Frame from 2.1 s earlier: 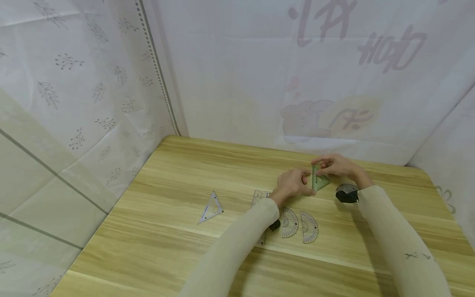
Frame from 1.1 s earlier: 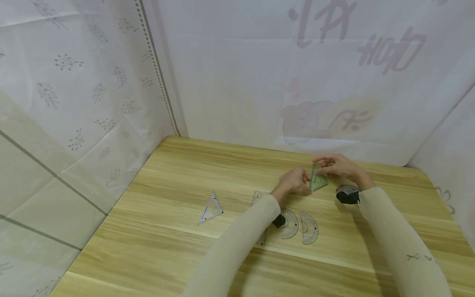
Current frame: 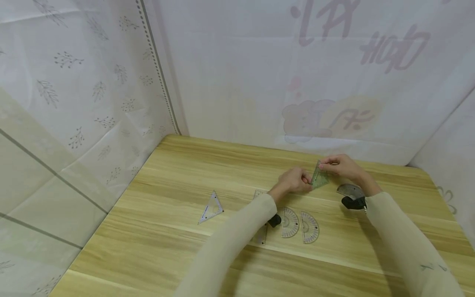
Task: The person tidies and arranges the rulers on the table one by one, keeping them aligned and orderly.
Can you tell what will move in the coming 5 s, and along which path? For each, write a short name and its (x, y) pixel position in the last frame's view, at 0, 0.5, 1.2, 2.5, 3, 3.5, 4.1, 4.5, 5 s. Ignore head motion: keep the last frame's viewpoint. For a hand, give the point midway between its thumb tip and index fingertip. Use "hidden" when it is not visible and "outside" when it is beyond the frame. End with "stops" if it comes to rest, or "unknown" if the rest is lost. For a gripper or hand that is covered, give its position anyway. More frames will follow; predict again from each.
green triangular set square: (318, 177) (317, 176) (306, 176) (290, 184) (284, 184) (278, 182) (272, 182) (266, 180) (259, 181)
left hand: (307, 187) (304, 186) (292, 188) (276, 196) (269, 196) (263, 196) (257, 196) (250, 195) (242, 196)
right hand: (315, 166) (314, 165) (303, 165) (289, 173) (282, 173) (276, 172) (270, 172) (263, 171) (255, 172)

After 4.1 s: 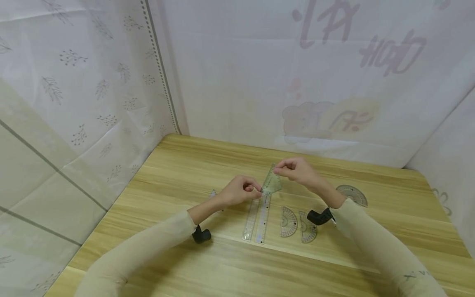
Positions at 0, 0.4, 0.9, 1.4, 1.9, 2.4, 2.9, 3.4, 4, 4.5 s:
green triangular set square: (272, 181) (265, 180) (258, 181) (253, 184) (248, 189) (243, 194) (240, 198) (237, 204) (235, 208) (233, 210)
left hand: (256, 195) (249, 194) (242, 195) (237, 198) (233, 203) (228, 209) (224, 212) (220, 218) (217, 222) (216, 224)
right hand: (269, 172) (263, 171) (255, 171) (248, 174) (244, 179) (240, 181) (236, 184) (233, 189) (230, 193) (230, 195)

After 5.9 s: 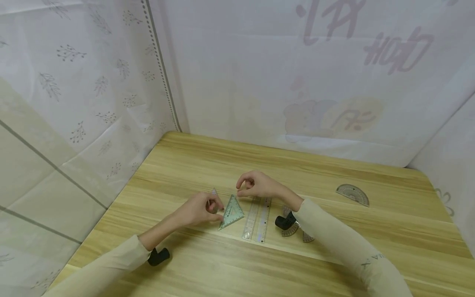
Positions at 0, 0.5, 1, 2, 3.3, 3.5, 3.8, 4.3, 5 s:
left hand: (216, 216) (220, 211) (231, 202) (268, 185) (302, 185) (310, 188) (321, 189) (331, 185) (334, 189)
right hand: (231, 193) (241, 191) (261, 189) (299, 188) (335, 183) (336, 186) (341, 189) (353, 193) (357, 195)

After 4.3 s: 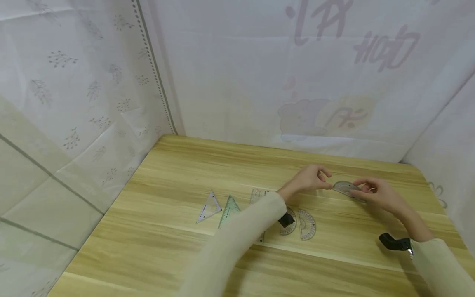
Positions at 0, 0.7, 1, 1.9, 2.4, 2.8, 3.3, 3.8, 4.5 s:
left hand: (327, 183) (330, 186) (329, 186) (331, 190) (333, 188) (339, 185) (336, 189) stops
right hand: (349, 190) (353, 191) (355, 192) (357, 196) stops

